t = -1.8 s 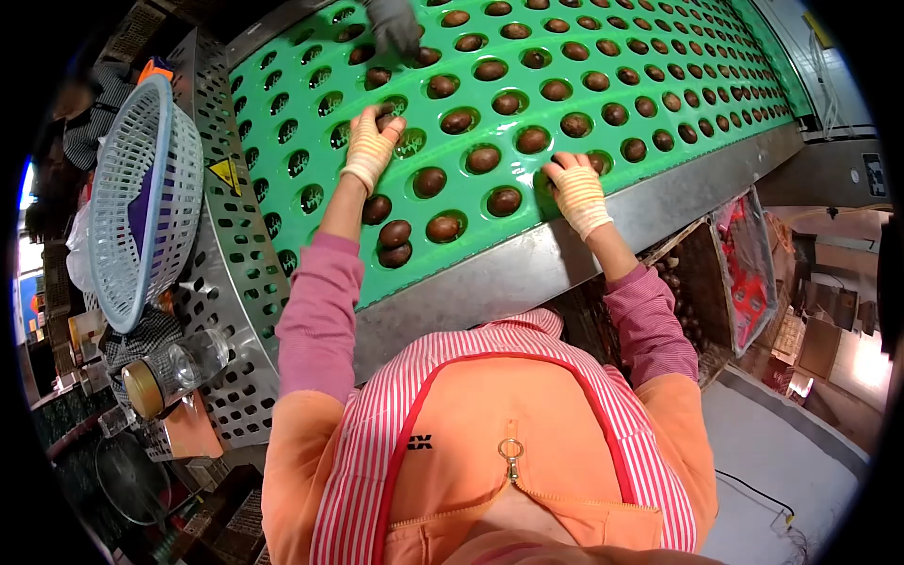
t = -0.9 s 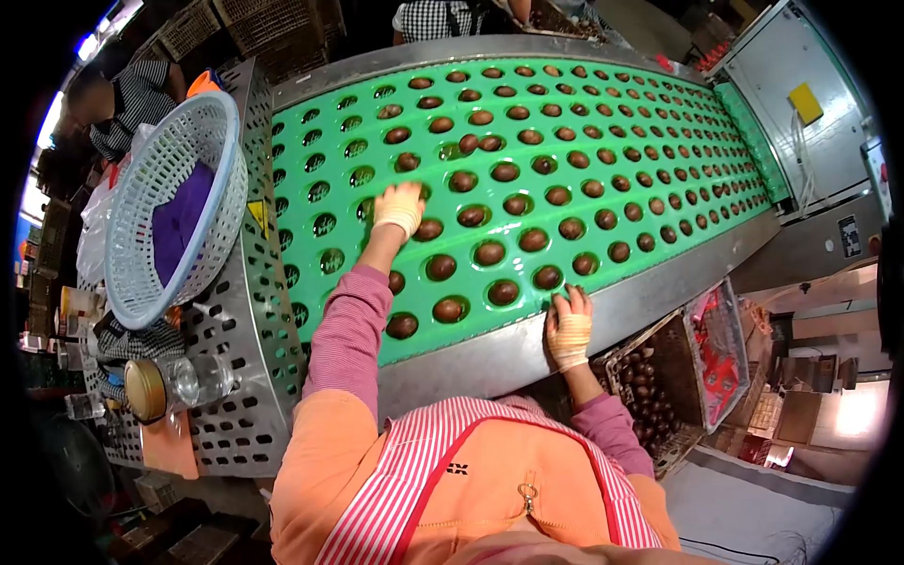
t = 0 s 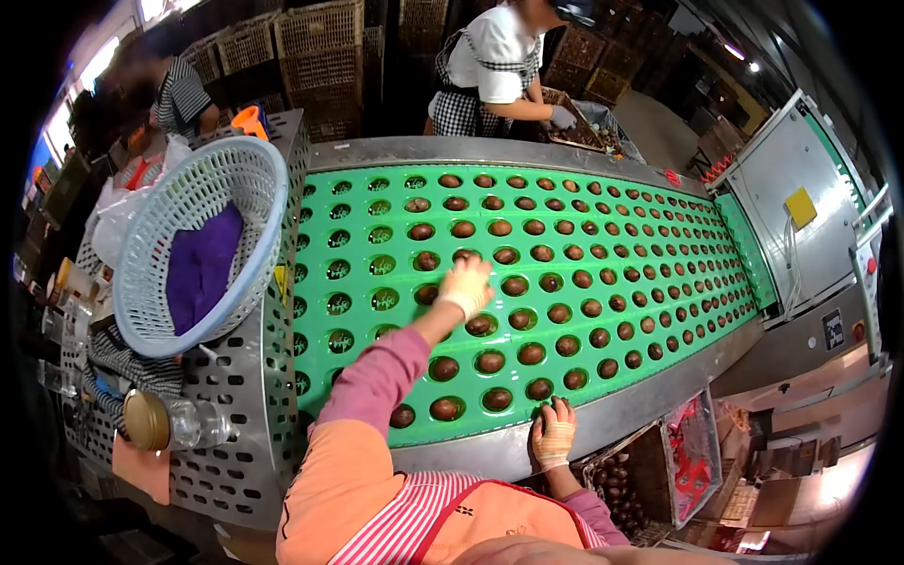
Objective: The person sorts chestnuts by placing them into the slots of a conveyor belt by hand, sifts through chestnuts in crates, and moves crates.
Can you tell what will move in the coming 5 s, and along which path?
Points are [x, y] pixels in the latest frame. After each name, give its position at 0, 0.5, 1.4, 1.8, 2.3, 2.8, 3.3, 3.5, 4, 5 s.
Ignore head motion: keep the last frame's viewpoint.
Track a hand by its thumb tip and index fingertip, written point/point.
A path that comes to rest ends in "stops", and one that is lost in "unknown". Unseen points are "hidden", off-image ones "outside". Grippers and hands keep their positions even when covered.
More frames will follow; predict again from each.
handful of brown chestnuts with one pale one: hidden hidden [617, 471] [605, 473] [615, 472] [616, 495] [632, 477] [544, 448] [345, 386] hidden
left hand: [490, 294]/[486, 270] [523, 394]/[524, 367] [629, 453]/[621, 440] [630, 454]/[619, 439] [621, 489]/[618, 459] [621, 513]/[622, 482] [630, 505]/[642, 461] [553, 484]/[546, 429] [353, 409]/[333, 385] [351, 390]/[339, 372]
right hand: [540, 420]/[544, 406] [551, 445]/[558, 432] [627, 482]/[625, 488] [630, 472]/[613, 470] [630, 470]/[611, 468] [632, 491]/[613, 488] [652, 466]/[636, 454] [565, 438]/[546, 420] [343, 371]/[352, 360] [328, 317]/[323, 303]

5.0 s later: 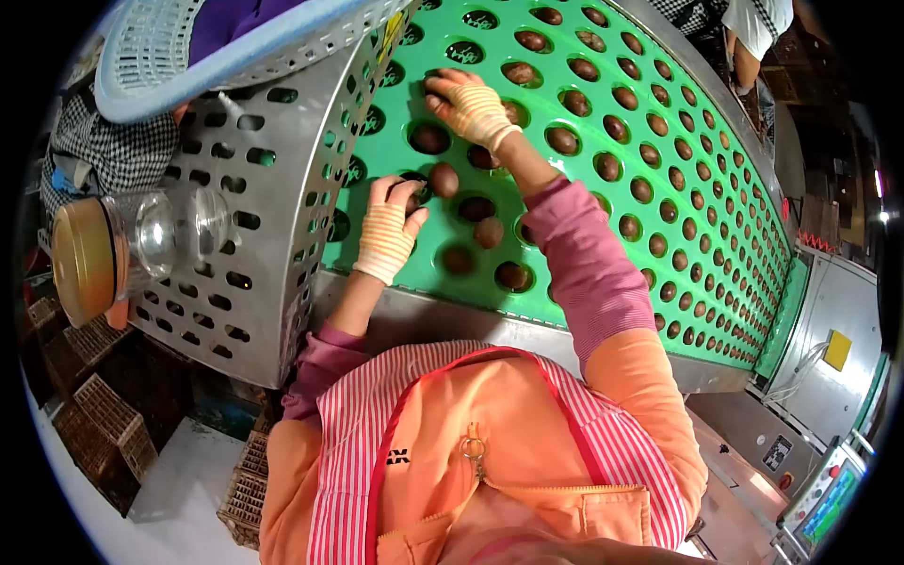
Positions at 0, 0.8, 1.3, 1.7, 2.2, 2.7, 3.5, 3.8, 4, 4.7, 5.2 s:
handful of brown chestnuts: hidden hidden hidden hidden [479, 466] [479, 466] [479, 466] [479, 466] [473, 461] [459, 462] [457, 469]
left hand: [423, 210]/[419, 182] [419, 250]/[414, 213] [486, 183]/[505, 154] [470, 79]/[469, 56] [455, 146]/[464, 107] [416, 386]/[446, 371] [391, 469]/[414, 461] [480, 436]/[489, 415] [477, 450]/[490, 424] [431, 453]/[480, 437] [434, 464]/[470, 439]
right hand: [430, 103]/[429, 83] [512, 267]/[511, 244] [545, 325]/[577, 302] [563, 333]/[586, 324] [517, 341]/[546, 333] [521, 494]/[528, 496] [476, 480]/[481, 475] [481, 482]/[478, 465] [484, 480]/[475, 463] [474, 470]/[468, 452] [471, 474]/[463, 452]

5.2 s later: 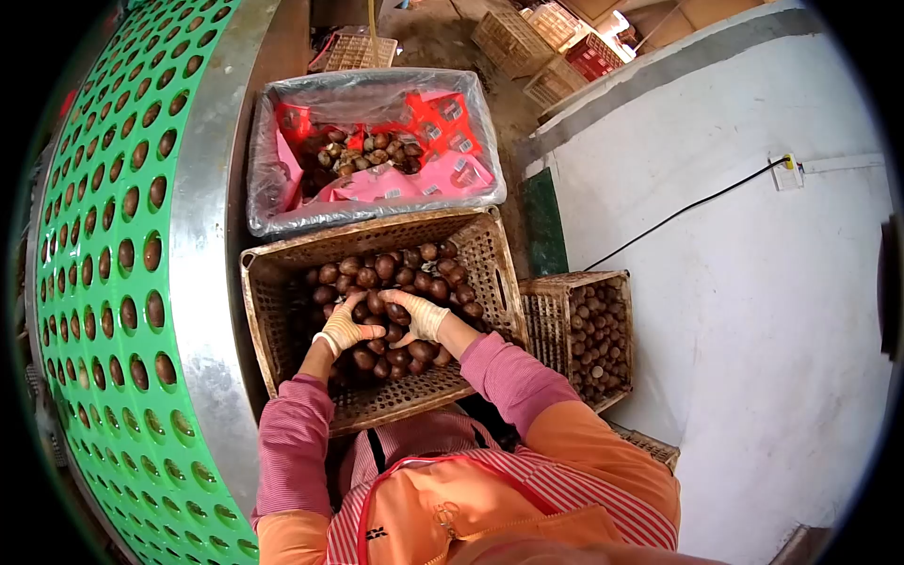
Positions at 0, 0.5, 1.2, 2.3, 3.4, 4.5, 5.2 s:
handful of brown chestnuts: [381, 309] [393, 313] [210, 442] [142, 495] hidden hidden hidden
left hand: [385, 335]/[364, 292] [403, 322]/[378, 287] [224, 431]/[182, 381] [143, 483]/[140, 472] [208, 561]/[200, 555] [112, 425]/[104, 416] [174, 439]/[143, 428]
right hand: [379, 293]/[381, 296] [397, 287]/[391, 295] [188, 370]/[184, 393] [122, 430]/[110, 417] [223, 531]/[208, 522] [176, 409]/[151, 411] [249, 451]/[234, 441]

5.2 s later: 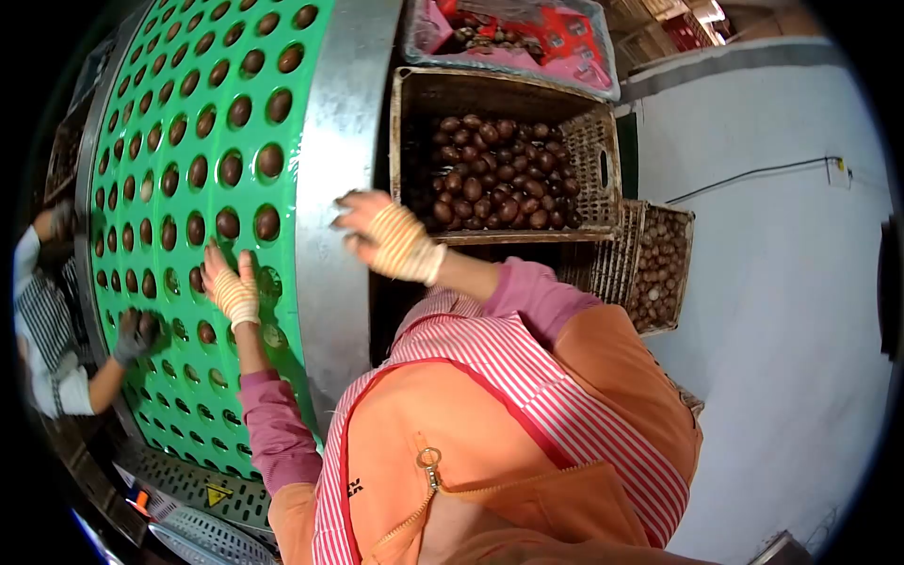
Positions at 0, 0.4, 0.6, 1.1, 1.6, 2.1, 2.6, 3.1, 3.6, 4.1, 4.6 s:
handful of brown chestnuts: [483, 147] [483, 147] [483, 147] [483, 147] [484, 142] [487, 138] [483, 134] [491, 138] [278, 265] [240, 428] hidden
left hand: [245, 251]/[211, 239] [287, 176]/[270, 156] [444, 115]/[436, 111] [427, 116]/[423, 124] [447, 109]/[437, 121] [461, 106]/[464, 120] [483, 111]/[468, 114] [495, 122]/[475, 113] [265, 252]/[242, 236] [245, 428]/[231, 438] [204, 424]/[187, 414]
right hand: [353, 240]/[340, 227] [542, 121]/[541, 123] [523, 124]/[531, 127] [530, 119]/[532, 127] [521, 132]/[528, 131] [517, 114]/[511, 128] [491, 104]/[474, 122] [501, 105]/[477, 123] [251, 228]/[257, 248] [237, 442]/[234, 417] [195, 382]/[190, 394]

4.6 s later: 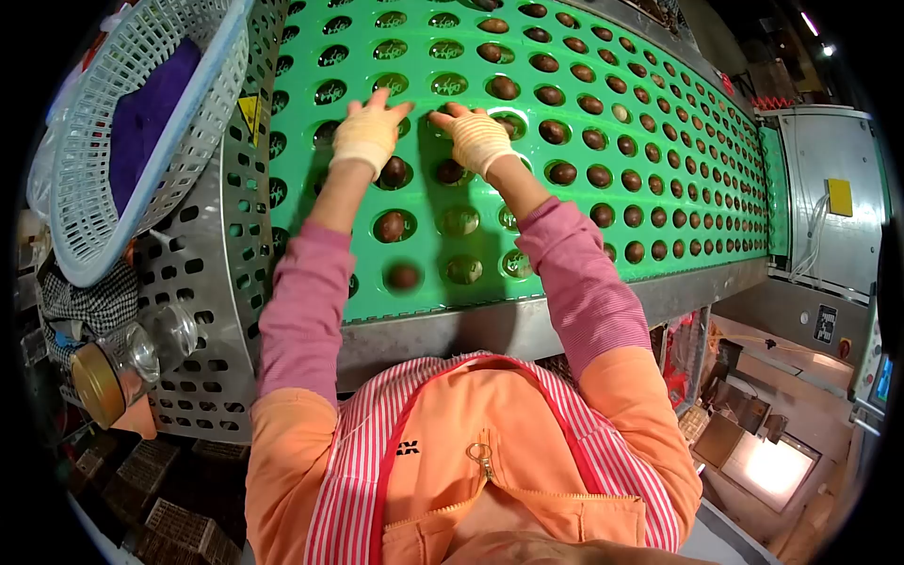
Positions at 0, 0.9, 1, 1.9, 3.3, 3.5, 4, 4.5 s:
handful of brown chestnuts: hidden hidden hidden [591, 377] [594, 379] [607, 386] [649, 363] [391, 266]
left hand: [390, 132]/[404, 105] [485, 187]/[502, 174] [409, 179]/[436, 157] [593, 291]/[586, 256] [593, 393]/[599, 367] [606, 400]/[611, 371] [644, 388]/[656, 343] [403, 287]/[360, 233]
right hand: [462, 141]/[436, 121] [579, 319]/[594, 304] [594, 341]/[607, 329] [612, 404]/[605, 402] [608, 377]/[593, 370] [626, 384]/[606, 374] [669, 350]/[645, 336] [390, 273]/[364, 263]

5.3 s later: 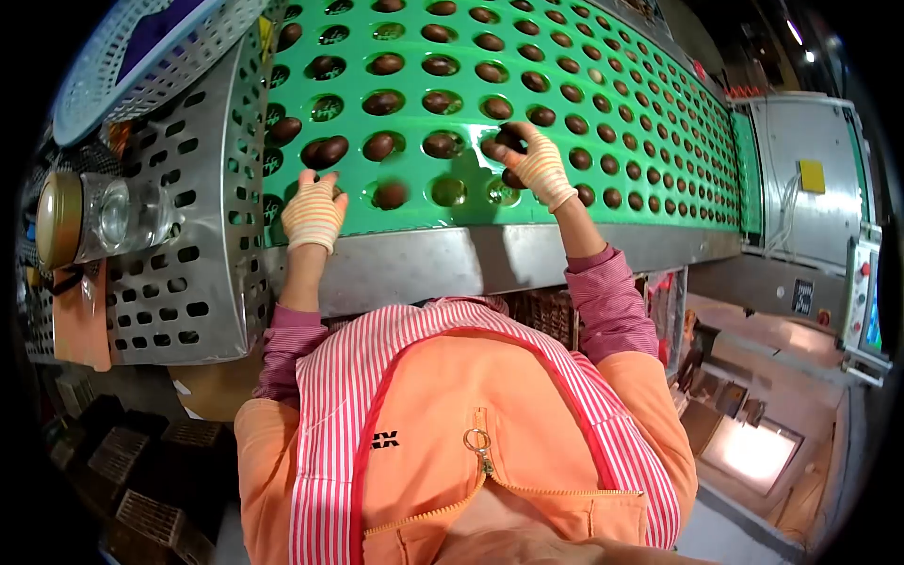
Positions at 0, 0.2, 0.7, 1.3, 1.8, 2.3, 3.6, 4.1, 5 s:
left hand: [343, 197]/[332, 173] [341, 197]/[328, 168] [410, 205]/[409, 177] [366, 161]/[364, 129] [332, 117]/[342, 78] [296, 121]/[305, 92] [402, 204]/[411, 184] [430, 195]/[431, 151] [553, 362]/[541, 347]
right hand: [492, 149]/[498, 132] [456, 201]/[457, 165] [482, 213]/[486, 190] [547, 207]/[545, 191] [548, 216]/[555, 202] [553, 211]/[559, 199] [517, 202]/[513, 189] [476, 258]/[498, 237] [562, 397]/[561, 402]

